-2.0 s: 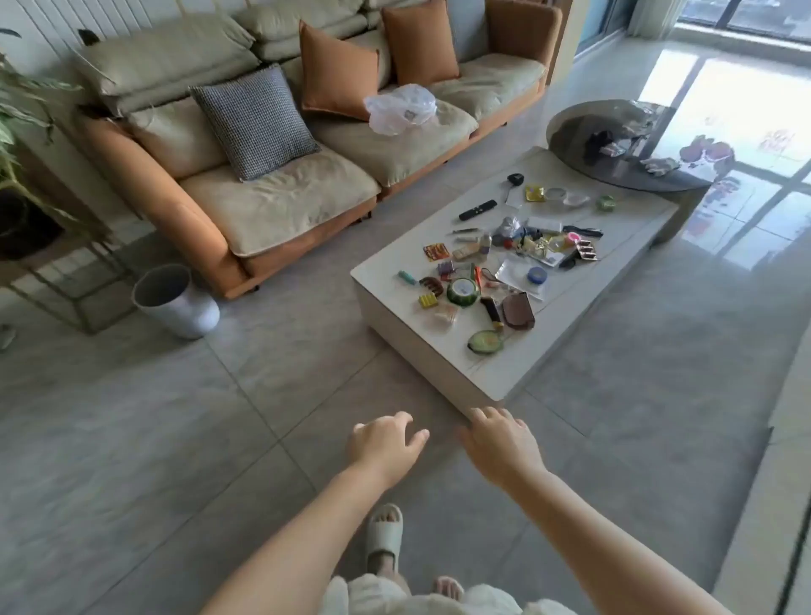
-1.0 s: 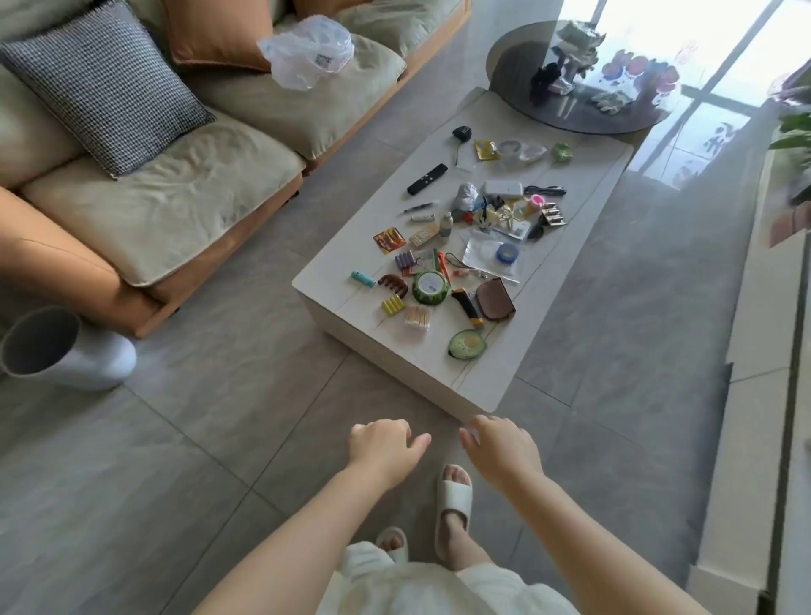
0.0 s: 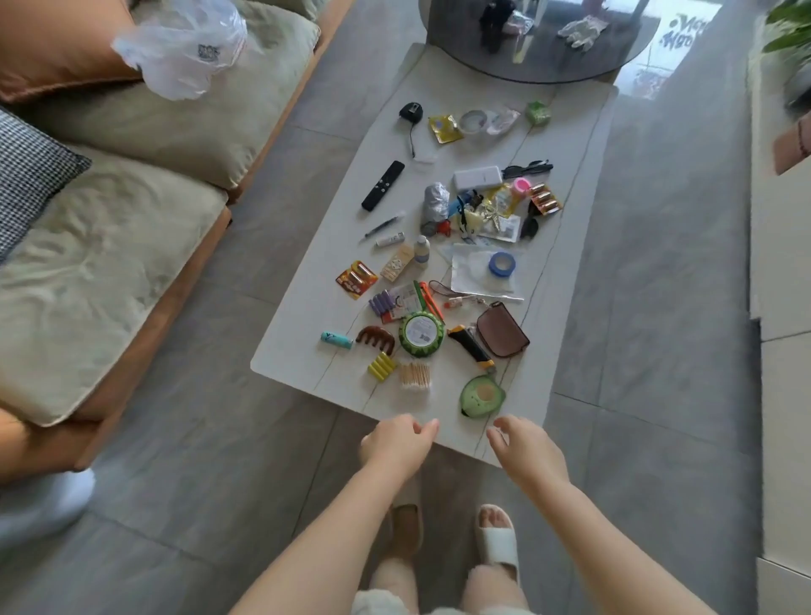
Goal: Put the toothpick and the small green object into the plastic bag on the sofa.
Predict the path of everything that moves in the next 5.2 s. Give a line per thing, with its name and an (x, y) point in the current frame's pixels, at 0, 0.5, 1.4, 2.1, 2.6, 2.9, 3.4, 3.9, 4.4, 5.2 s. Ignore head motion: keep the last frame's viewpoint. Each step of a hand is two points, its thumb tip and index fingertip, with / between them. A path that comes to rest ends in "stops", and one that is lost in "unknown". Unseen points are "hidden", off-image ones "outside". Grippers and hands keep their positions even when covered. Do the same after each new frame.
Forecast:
clear pack of cotton swabs: (414, 375) (414, 375) (419, 370) (422, 368) (377, 346) (275, 381) (80, 410) outside outside outside
green avocado-shaped object: (482, 397) (482, 397) (475, 393) (467, 376) (449, 337) (394, 341) (208, 352) (34, 374) (15, 263) (38, 158)
left hand: (433, 417)/(419, 435) (434, 374)/(421, 379) (425, 371)/(405, 359) (430, 359)/(390, 338) (379, 341)/(333, 323) (251, 388)/(210, 370) (35, 442)/(15, 410) outside outside outside
right hand: (491, 420)/(495, 426) (477, 386)/(482, 381) (470, 394)/(496, 374) (466, 366)/(475, 362) (452, 338)/(453, 326) (392, 344)/(401, 328) (196, 363)/(219, 332) (16, 384)/(53, 360) (4, 264)/(27, 254) (24, 164)/(47, 160)

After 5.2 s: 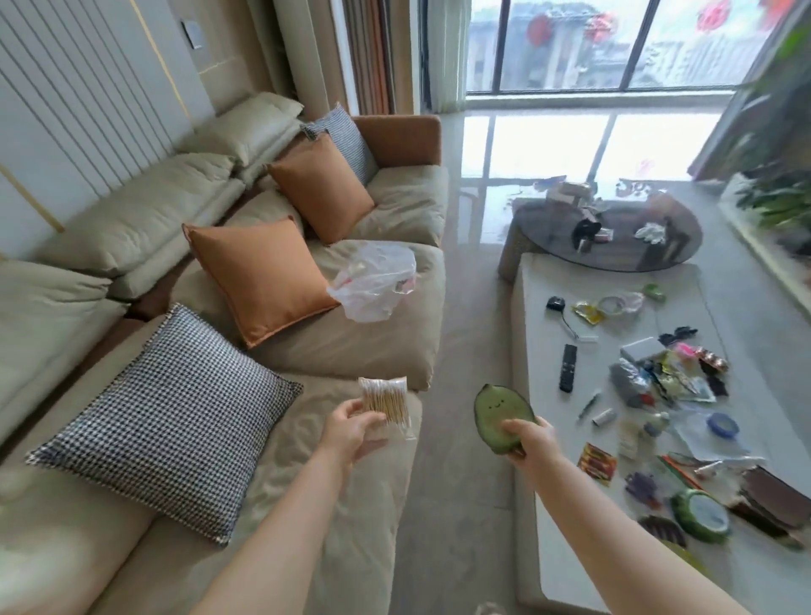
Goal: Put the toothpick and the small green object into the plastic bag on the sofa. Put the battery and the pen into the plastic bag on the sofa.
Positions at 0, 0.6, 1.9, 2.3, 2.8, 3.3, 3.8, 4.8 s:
clear pack of cotton swabs: (387, 406) (447, 328) (447, 255) (389, 259) (374, 289) stops
green avocado-shaped object: (503, 417) (531, 327) (494, 227) (434, 229) (391, 268) stops
left hand: (385, 418)/(378, 405) (448, 319)/(445, 312) (449, 232)/(444, 234) (393, 233)/(384, 243) (370, 265)/(368, 269) (391, 255)/(390, 255) (467, 257)/(466, 263) (575, 355)/(568, 360)
right hand: (500, 426)/(507, 417) (533, 327)/(536, 324) (497, 223)/(498, 223) (438, 225)/(438, 221) (397, 257)/(394, 260) (418, 252)/(417, 255) (484, 259)/(489, 263) (596, 403)/(596, 411)

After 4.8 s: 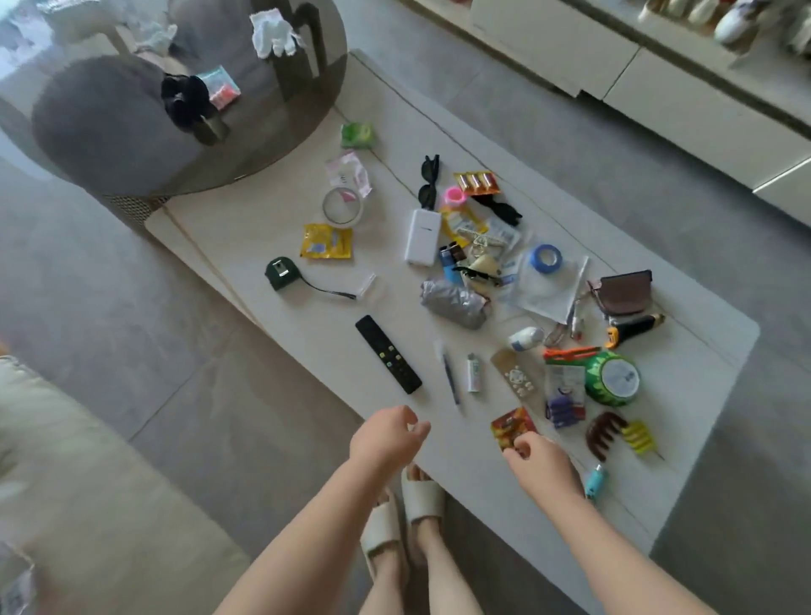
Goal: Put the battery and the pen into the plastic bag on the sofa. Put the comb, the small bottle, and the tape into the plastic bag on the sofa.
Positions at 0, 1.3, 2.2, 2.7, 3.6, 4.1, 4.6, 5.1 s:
black and clear pen: (449, 375) (472, 351) (356, 364) outside outside hidden hidden hidden
small white tube: (474, 373) (481, 367) (372, 365) outside outside hidden hidden hidden
red and orange battery pack: (512, 427) (512, 440) (442, 377) (105, 518) outside stops
left hand: (425, 414)/(415, 414) (477, 371)/(465, 371) (382, 373)/(370, 377) outside outside outside (317, 486)/(306, 488) (527, 444)/(504, 438)
right hand: (506, 448)/(511, 451) (522, 438)/(537, 423) (452, 378)/(448, 363) (48, 559)/(23, 556) outside (28, 562)/(56, 543) (350, 468)/(363, 451) (570, 445)/(574, 433)

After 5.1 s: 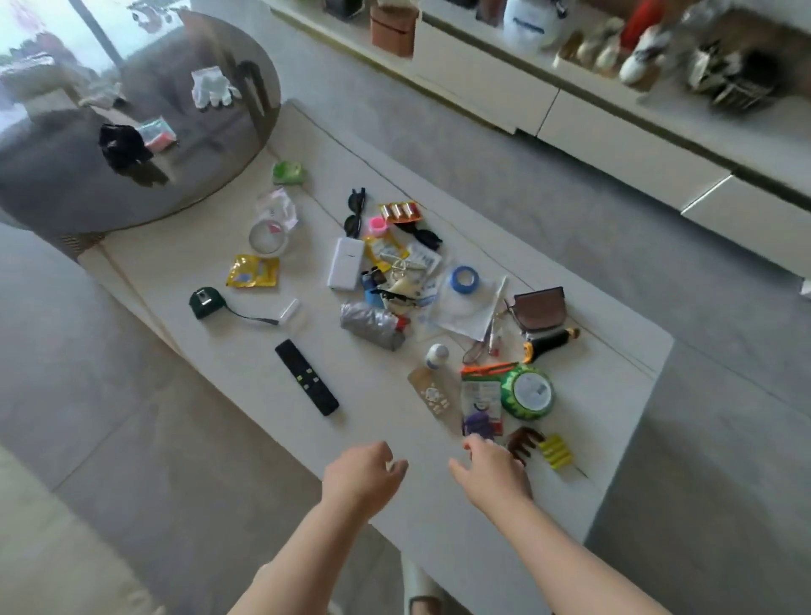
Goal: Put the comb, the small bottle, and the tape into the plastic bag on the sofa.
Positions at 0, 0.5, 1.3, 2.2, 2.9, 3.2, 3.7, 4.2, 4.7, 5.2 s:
pack of purple batteries: (478, 425) (478, 425) (490, 441) hidden (482, 421) (418, 406) (122, 497) outside outside outside
brown wide-tooth comb: (523, 441) (523, 441) (523, 441) (531, 444) (492, 403) (411, 364) (86, 460) outside outside outside
teal lighter: (511, 499) (511, 499) (537, 493) (562, 458) (543, 450) (492, 403) (247, 413) outside outside outside
pack of yellow batteries: (556, 451) (556, 451) (556, 451) (550, 455) (519, 441) (465, 394) (210, 428) outside outside outside
left hand: (406, 452)/(393, 448) (483, 451)/(471, 442) (498, 443)/(483, 422) (528, 465)/(511, 434) (508, 418)/(490, 413) (435, 382)/(418, 378) (121, 459)/(112, 468) outside outside outside
right hand: (452, 452)/(464, 441) (532, 508)/(546, 503) (540, 497)/(544, 497) (550, 458)/(571, 460) (526, 441)/(527, 436) (472, 399)/(467, 391) (199, 443)/(178, 439) outside outside outside

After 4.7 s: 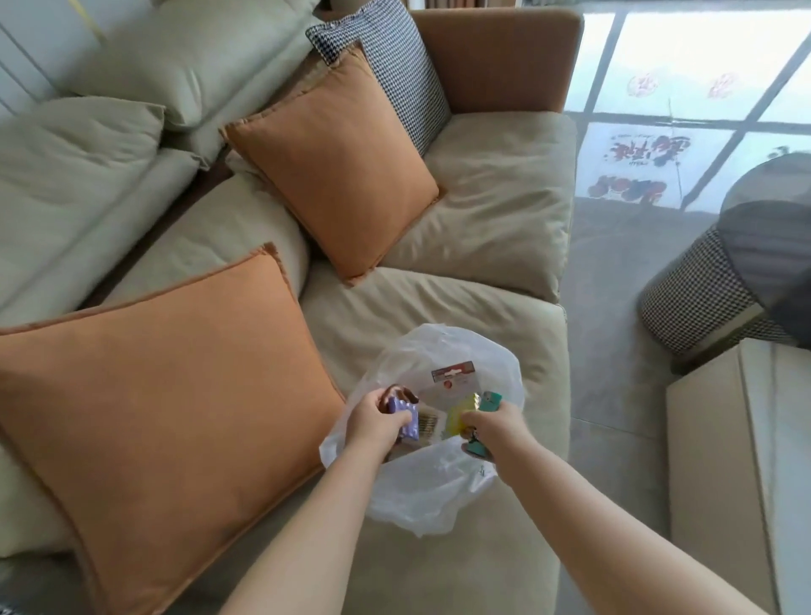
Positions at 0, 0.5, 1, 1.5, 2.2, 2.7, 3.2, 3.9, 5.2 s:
pack of purple batteries: (404, 417) (443, 427) hidden hidden hidden hidden hidden hidden hidden
brown wide-tooth comb: (397, 397) (424, 417) stops
teal lighter: (484, 421) (426, 384) stops
pack of yellow batteries: (463, 415) (449, 399) stops
small white bottle: outside outside outside outside outside outside outside outside (405, 403)
round green watermelon-pattern container: outside outside outside outside outside outside outside outside (487, 421)
left hand: (410, 416)/(394, 392) (429, 414)/(417, 394) (592, 522)/(584, 508) outside outside outside outside outside (406, 399)/(390, 381)
right hand: (458, 425)/(464, 412) (472, 423)/(485, 408) (661, 566)/(651, 550) outside outside outside outside unknown

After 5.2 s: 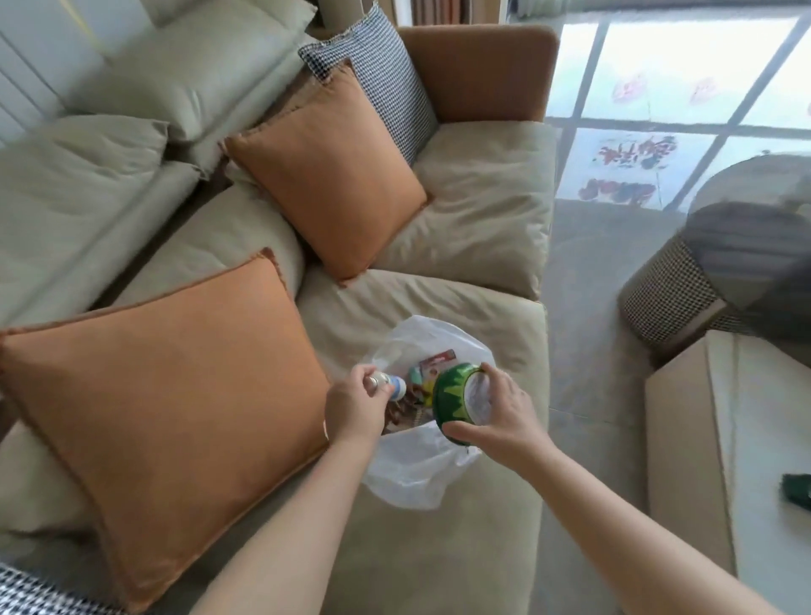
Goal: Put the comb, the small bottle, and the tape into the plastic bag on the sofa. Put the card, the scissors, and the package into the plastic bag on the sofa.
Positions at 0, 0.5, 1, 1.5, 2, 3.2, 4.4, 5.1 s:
small white bottle: (387, 384) (375, 391) (378, 418) hidden hidden hidden hidden hidden
round green watermelon-pattern container: (463, 402) (418, 401) (424, 390) (424, 390) (424, 390) (424, 390) (424, 390) hidden
small beige remote: outside outside outside outside outside outside outside (454, 411)
battery card with white printed back: outside outside outside outside outside outside outside (539, 437)
left hand: (388, 382)/(375, 367) (383, 391)/(373, 379) (483, 406)/(478, 406) outside outside outside outside (445, 427)/(442, 409)
right hand: (444, 425)/(482, 358) (410, 399)/(428, 350) (504, 433)/(513, 417) outside outside outside outside (573, 457)/(553, 450)

